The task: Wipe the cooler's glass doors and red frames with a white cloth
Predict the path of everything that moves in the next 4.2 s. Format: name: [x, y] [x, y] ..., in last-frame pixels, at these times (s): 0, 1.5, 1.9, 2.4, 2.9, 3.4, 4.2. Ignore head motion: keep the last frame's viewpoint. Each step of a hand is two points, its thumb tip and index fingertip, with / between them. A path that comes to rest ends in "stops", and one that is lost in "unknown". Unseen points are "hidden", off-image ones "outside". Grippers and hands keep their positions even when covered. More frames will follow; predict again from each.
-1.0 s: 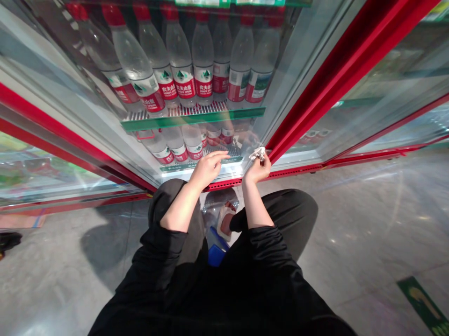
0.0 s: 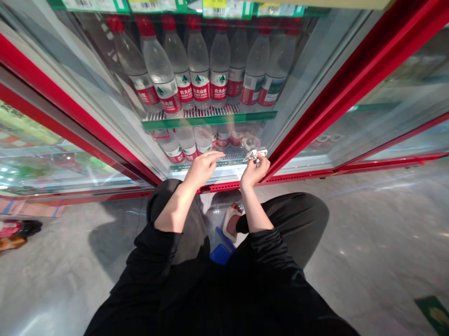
crumpled white cloth: [256, 156] [218, 161] [216, 158] [202, 160] [190, 165] [176, 166] [170, 178]
left hand: [212, 161]/[226, 157] [179, 163]/[192, 155] [165, 165]/[178, 157] [147, 172]/[157, 161] [136, 175]/[145, 161] [127, 181]/[136, 164] [126, 185]/[136, 167]
right hand: [254, 162]/[255, 155] [218, 166]/[218, 159] [214, 164]/[214, 157] [202, 166]/[202, 159] [192, 169]/[190, 162] [178, 172]/[175, 163] [170, 179]/[168, 172]

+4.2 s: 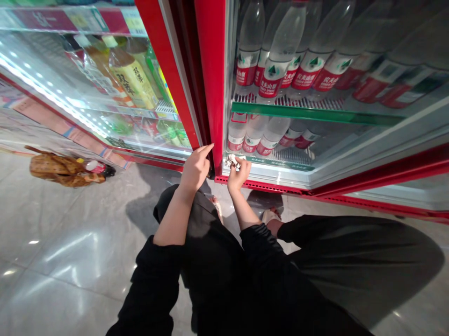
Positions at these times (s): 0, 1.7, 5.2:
crumpled white cloth: [234, 162] [240, 157] [289, 169]
left hand: [203, 158]/[214, 143] [208, 160]/[219, 147] [283, 166]/[278, 164]
right hand: [233, 164]/[233, 157] [240, 159]/[240, 158] [301, 172]/[297, 168]

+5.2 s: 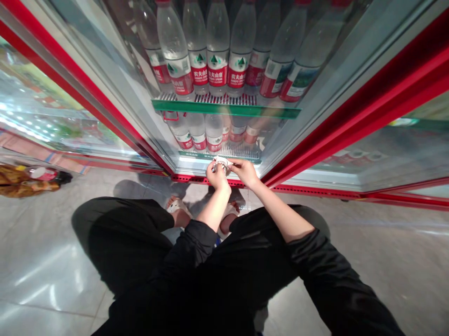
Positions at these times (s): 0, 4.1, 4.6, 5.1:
crumpled white cloth: [222, 164] [259, 178] [251, 176] [241, 174]
left hand: [219, 161]/[217, 160] [262, 169]/[257, 173] [251, 170]/[247, 170] [242, 172]/[237, 170]
right hand: [228, 166]/[224, 163] [298, 159]/[327, 135] [301, 161]/[326, 139] [273, 166]/[294, 147]

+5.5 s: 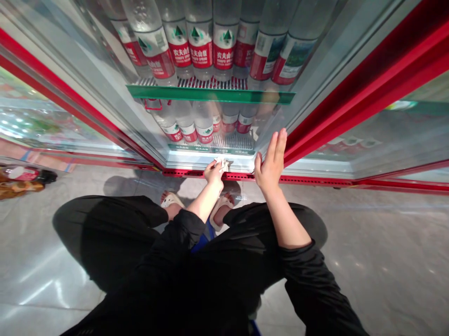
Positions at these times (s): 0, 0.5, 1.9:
crumpled white cloth: [221, 165] [219, 165] [188, 160]
left hand: [223, 161]/[218, 161] [220, 161]/[215, 161] [188, 157]/[183, 157]
right hand: [260, 155]/[277, 132] [252, 152]/[265, 128] [216, 162]/[212, 141]

